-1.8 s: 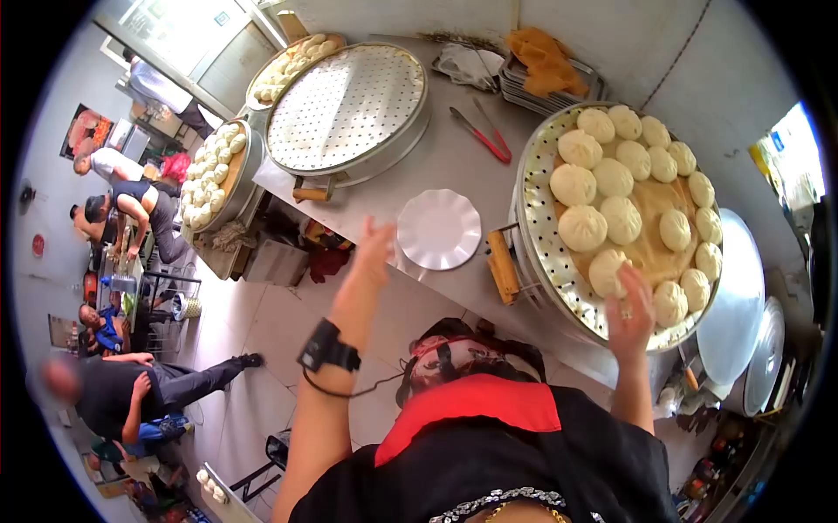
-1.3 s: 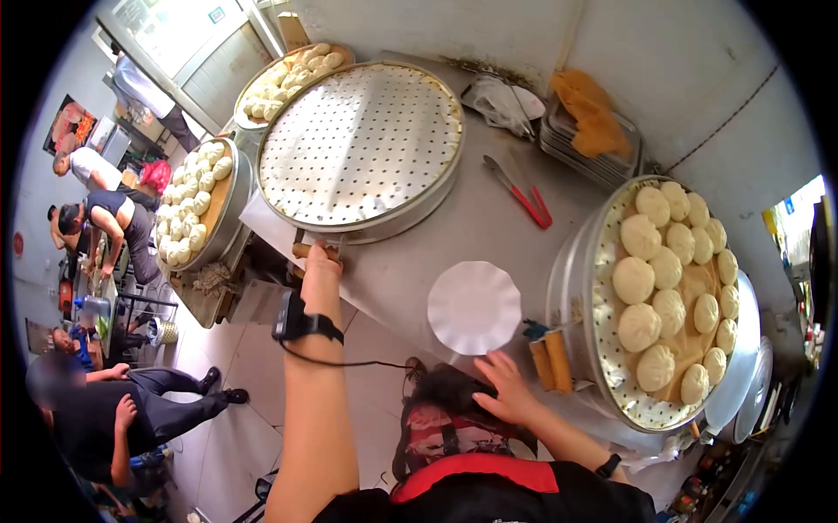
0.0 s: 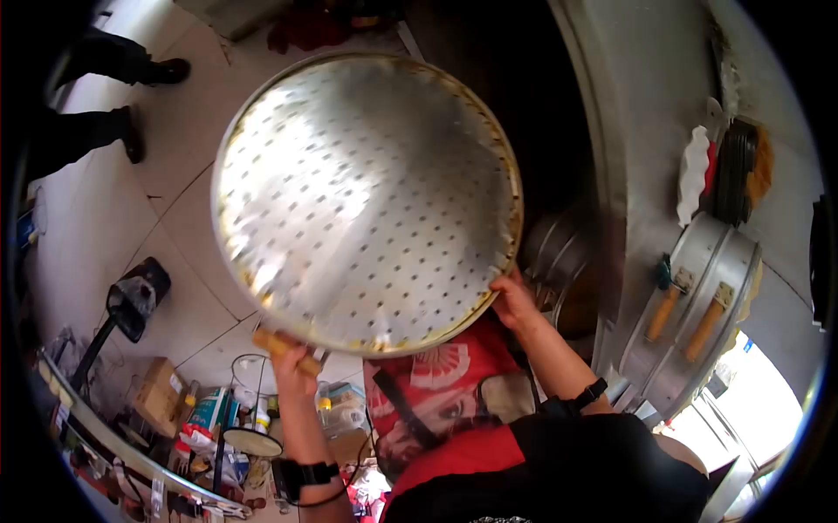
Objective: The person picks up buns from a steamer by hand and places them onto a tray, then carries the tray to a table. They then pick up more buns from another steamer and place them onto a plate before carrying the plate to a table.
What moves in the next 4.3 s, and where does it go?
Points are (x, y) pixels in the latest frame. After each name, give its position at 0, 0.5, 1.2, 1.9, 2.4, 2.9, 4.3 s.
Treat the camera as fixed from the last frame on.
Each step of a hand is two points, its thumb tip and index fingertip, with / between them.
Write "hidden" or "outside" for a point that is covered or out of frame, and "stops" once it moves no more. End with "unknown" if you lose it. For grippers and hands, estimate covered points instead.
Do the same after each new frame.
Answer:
empty perforated metal steamer tray: (367, 205) (525, 114) hidden hidden hidden hidden hidden
metal steamer tray of buns: (727, 307) (727, 307) (727, 307) (725, 317) (765, 176) outside outside
white scalloped plate: (693, 175) (693, 175) (693, 175) (693, 175) (693, 175) (693, 175) (700, 261)
left hand: (303, 351)/(293, 325) (499, 150)/(491, 150) (603, 229)/(578, 215) (749, 326)/(749, 316) unknown
right hand: (492, 284)/(496, 255) (541, 217)/(546, 217) (642, 379)/(652, 358) (701, 404)/(697, 399) (780, 330)/(774, 326) (706, 67)/(700, 71) (723, 307)/(725, 309)

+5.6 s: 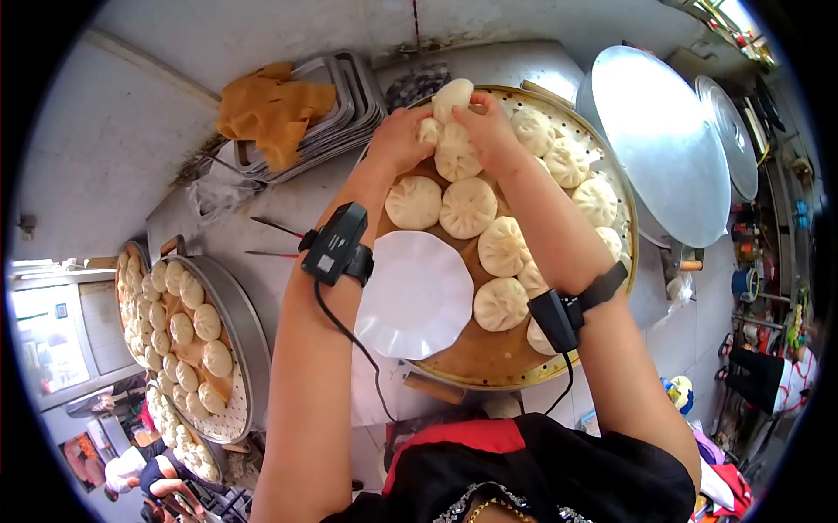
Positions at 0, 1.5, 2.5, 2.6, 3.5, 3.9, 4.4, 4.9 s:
white scalloped plate: (409, 294) (411, 292) (395, 279) (386, 289) (376, 338) (371, 361) (283, 455) (285, 470)
white steamed bun: (427, 132) (372, 309) (374, 313) (372, 332) (378, 400) (382, 429) (279, 490) (281, 488)
white steamed bun: (452, 99) (411, 275) hidden hidden hidden (356, 368) (250, 478) (263, 484)
white steamed bun: (457, 156) (425, 323) (404, 319) (399, 333) (398, 367) (397, 384) (269, 466) (270, 472)
white steamed bun: (467, 208) (440, 219) (402, 266) (395, 273) (345, 358) (327, 390) (284, 484) (290, 490)
left hand: (427, 147)/(428, 111) (383, 331)/(357, 286) (375, 325)/(360, 303) (380, 330)/(364, 308) (518, 322)/(511, 292) (366, 428)/(344, 393) (295, 494)/(280, 481) (293, 493)/(285, 490)
right hand: (452, 107)/(464, 99) (436, 241)/(439, 192) (417, 303)/(431, 247) (411, 315)/(422, 255) (489, 358)/(515, 308) (407, 417)/(400, 362) (260, 433)/(233, 420) (263, 379)/(234, 373)

